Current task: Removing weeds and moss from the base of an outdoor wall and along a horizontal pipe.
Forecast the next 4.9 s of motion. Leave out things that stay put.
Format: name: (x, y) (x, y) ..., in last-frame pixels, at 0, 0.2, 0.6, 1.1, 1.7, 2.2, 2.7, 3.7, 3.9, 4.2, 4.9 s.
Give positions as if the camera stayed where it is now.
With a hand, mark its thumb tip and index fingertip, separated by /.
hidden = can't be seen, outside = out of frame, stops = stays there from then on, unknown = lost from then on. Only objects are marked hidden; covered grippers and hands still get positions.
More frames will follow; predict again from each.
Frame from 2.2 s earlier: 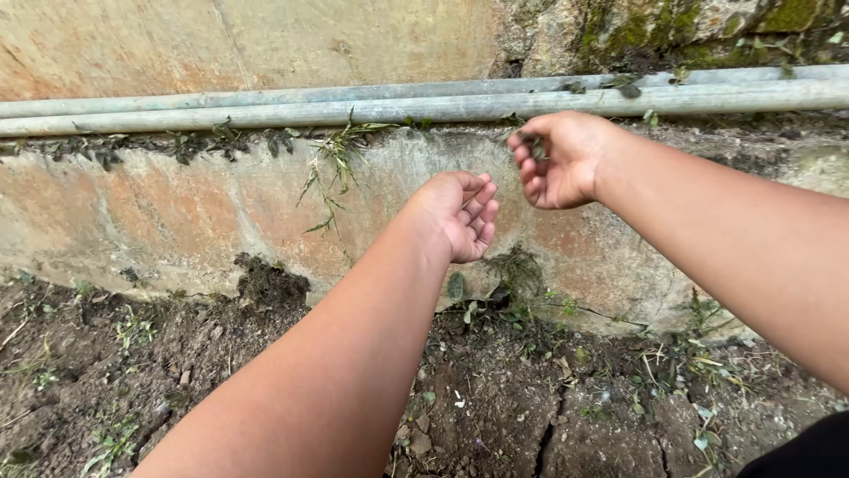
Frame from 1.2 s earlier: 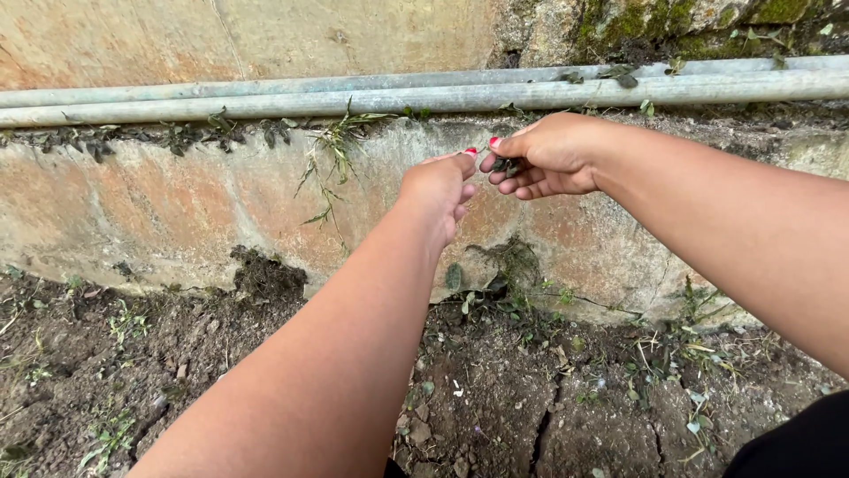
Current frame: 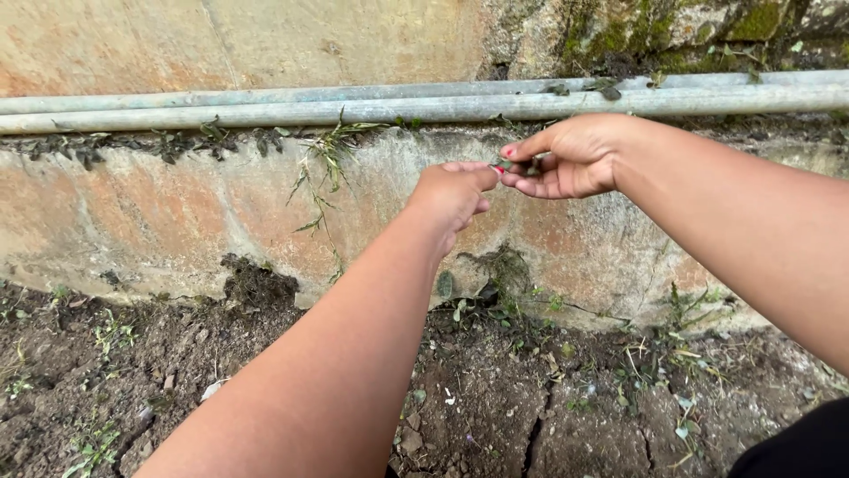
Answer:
dark wilted leafy sprig: (523, 167) (533, 167) (546, 161) (559, 177) (576, 172) hidden hidden hidden hidden hidden hidden
left hand: (497, 169)/(492, 177) (439, 130)/(500, 168) (504, 166)/(455, 151) (501, 166)/(501, 161) (500, 164)/(506, 168) (511, 160)/(517, 168) (498, 165)/(508, 170) (501, 176)/(514, 178) stops
right hand: (509, 151)/(510, 161) (521, 155)/(512, 157) (529, 130)/(515, 153) (527, 149)/(515, 154) (536, 151)/(529, 154) (565, 162)/(562, 165) (615, 133)/(629, 136) (617, 102)/(619, 98) (619, 103)/(622, 97) (618, 106)/(620, 103) (618, 97)/(620, 96)

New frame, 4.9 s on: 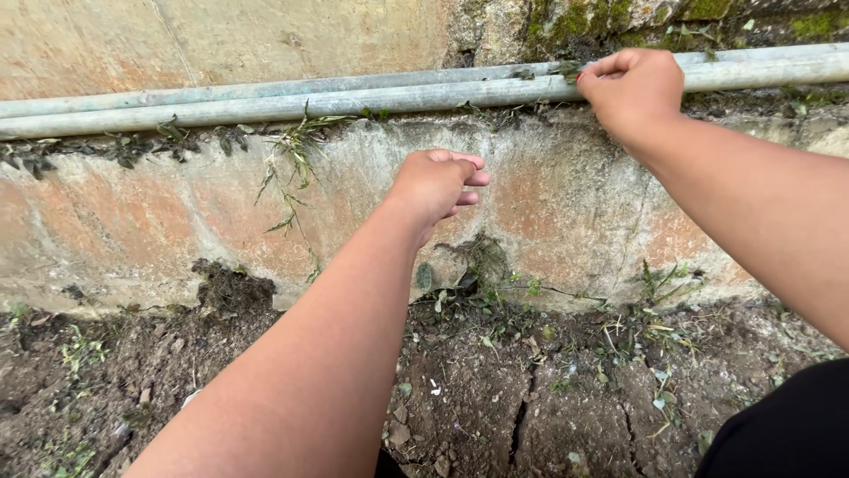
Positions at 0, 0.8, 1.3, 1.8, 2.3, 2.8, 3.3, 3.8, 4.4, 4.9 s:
dark green wilted leaf: (570, 74) (556, 79) (559, 90) (567, 94) (568, 140) (567, 187) stops
left hand: (469, 168)/(483, 168) (466, 169)/(479, 169) (469, 169)/(482, 171) (472, 171)/(485, 172) (468, 173)/(481, 175) (469, 176)/(481, 177) (464, 177)/(476, 177) (458, 178)/(472, 176) (440, 160)/(455, 157) (415, 78)/(429, 72)
right hand: (581, 81)/(583, 80) (565, 83)/(569, 88) (570, 93)/(579, 97) (580, 97)/(588, 102) (584, 136)/(587, 147) (592, 115)/(618, 124) (603, 110)/(614, 115) (606, 107)/(618, 113) (639, 89)/(646, 92) (630, 74)/(625, 91)

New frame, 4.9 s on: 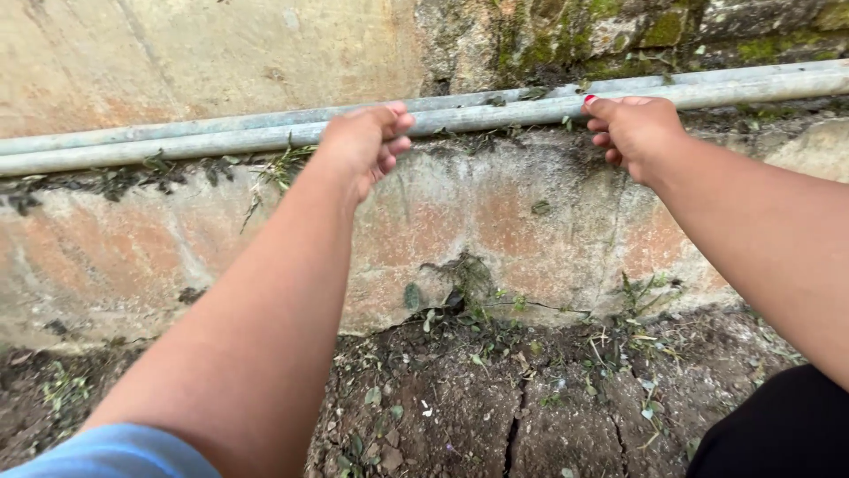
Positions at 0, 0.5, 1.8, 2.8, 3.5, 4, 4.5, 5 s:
left hand: (393, 114)/(406, 109) (383, 132)/(395, 131) (311, 187)/(325, 187) (357, 184)/(366, 183) (359, 183)/(366, 181) (372, 181)/(378, 178) (392, 187)/(403, 187) (399, 216)/(407, 214)
right hand: (589, 104)/(587, 118) (551, 110)/(542, 123) (448, 168)/(443, 155) (561, 132)/(581, 139) (573, 128)/(580, 134) (590, 129)/(600, 137) (531, 182)/(538, 190) (490, 266)/(501, 278)

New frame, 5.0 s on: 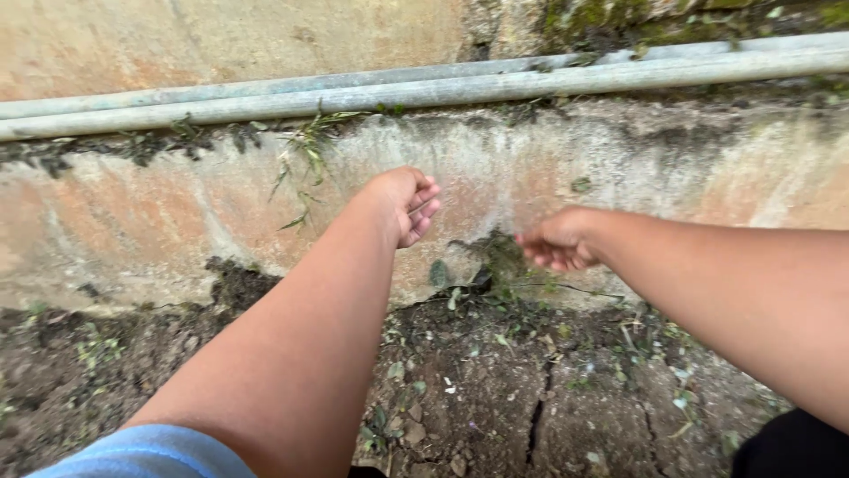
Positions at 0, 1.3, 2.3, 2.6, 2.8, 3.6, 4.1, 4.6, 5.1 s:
feathery green weed clump: (500, 254) (521, 253) (512, 100) (509, 77) (503, 70) (505, 64) (477, 65) (468, 51) (468, 62)
left hand: (425, 183)/(433, 181) (442, 186)/(451, 186) (485, 109)/(485, 111) (474, 75)/(472, 68) (476, 66)/(477, 55) (504, 58)/(488, 82) (466, 59)/(462, 66) (477, 64)/(472, 66) (478, 59)/(470, 65)
right hand: (518, 239)/(529, 253) (530, 248)/(531, 257) (535, 99)/(534, 109) (548, 55)/(536, 46) (528, 69)/(512, 51) (516, 66)/(515, 52) (510, 63)/(524, 70) (490, 50)/(498, 81) (496, 62)/(504, 77)

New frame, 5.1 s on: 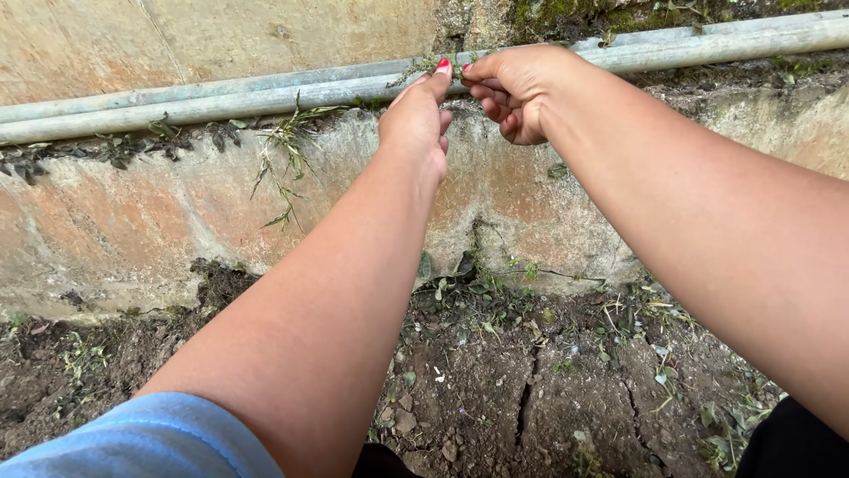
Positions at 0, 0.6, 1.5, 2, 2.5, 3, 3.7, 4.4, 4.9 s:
feathery green weed clump: (435, 69) (482, 100) (453, 93) (450, 93) (444, 88) (457, 76) (493, 90) (565, 58) (565, 58)
left hand: (446, 66)/(439, 71) (411, 97)/(412, 117) (455, 122)/(450, 117) (459, 127)/(445, 119) (450, 117)/(451, 123) (455, 105)/(450, 99) (448, 127)/(449, 137) (420, 129)/(428, 141) (429, 151)/(435, 166)
right hand: (464, 68)/(472, 82) (490, 98)/(496, 113) (472, 104)/(473, 113) (476, 106)/(464, 104) (476, 117)/(480, 109) (467, 98)/(468, 112) (512, 88)/(519, 103) (498, 114)/(498, 127) (533, 227)/(533, 236)

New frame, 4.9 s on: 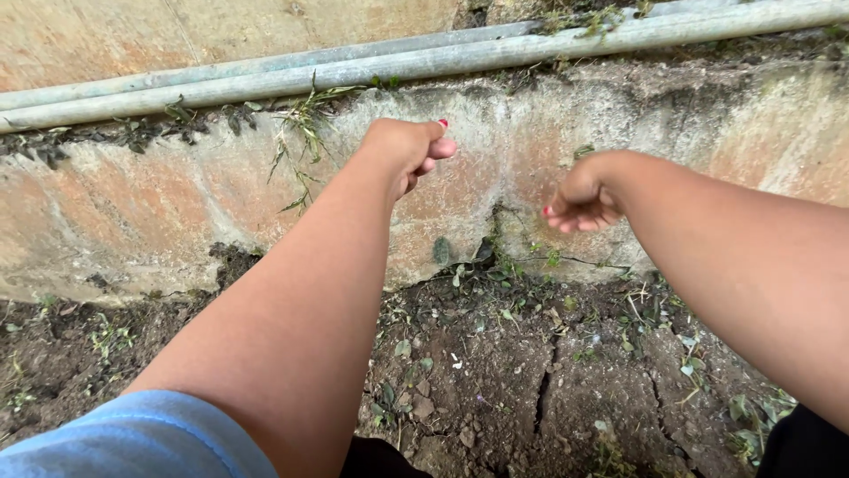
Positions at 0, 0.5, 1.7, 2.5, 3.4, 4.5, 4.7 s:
small bright green sprig: (552, 256) (540, 262) (532, 238) (510, 101) (498, 86) (521, 311) (521, 311)
left hand: (441, 129)/(448, 145) (451, 170)/(454, 174) (476, 161)/(483, 170) (497, 116)/(495, 131) (481, 115)/(483, 124) (479, 173)/(469, 158) (476, 165)/(473, 167)
right hand: (550, 209)/(550, 219) (552, 252)/(554, 264) (531, 209)/(533, 223) (512, 97)/(516, 99) (560, 61)/(559, 13) (558, 136)/(562, 139) (545, 138)/(552, 148)

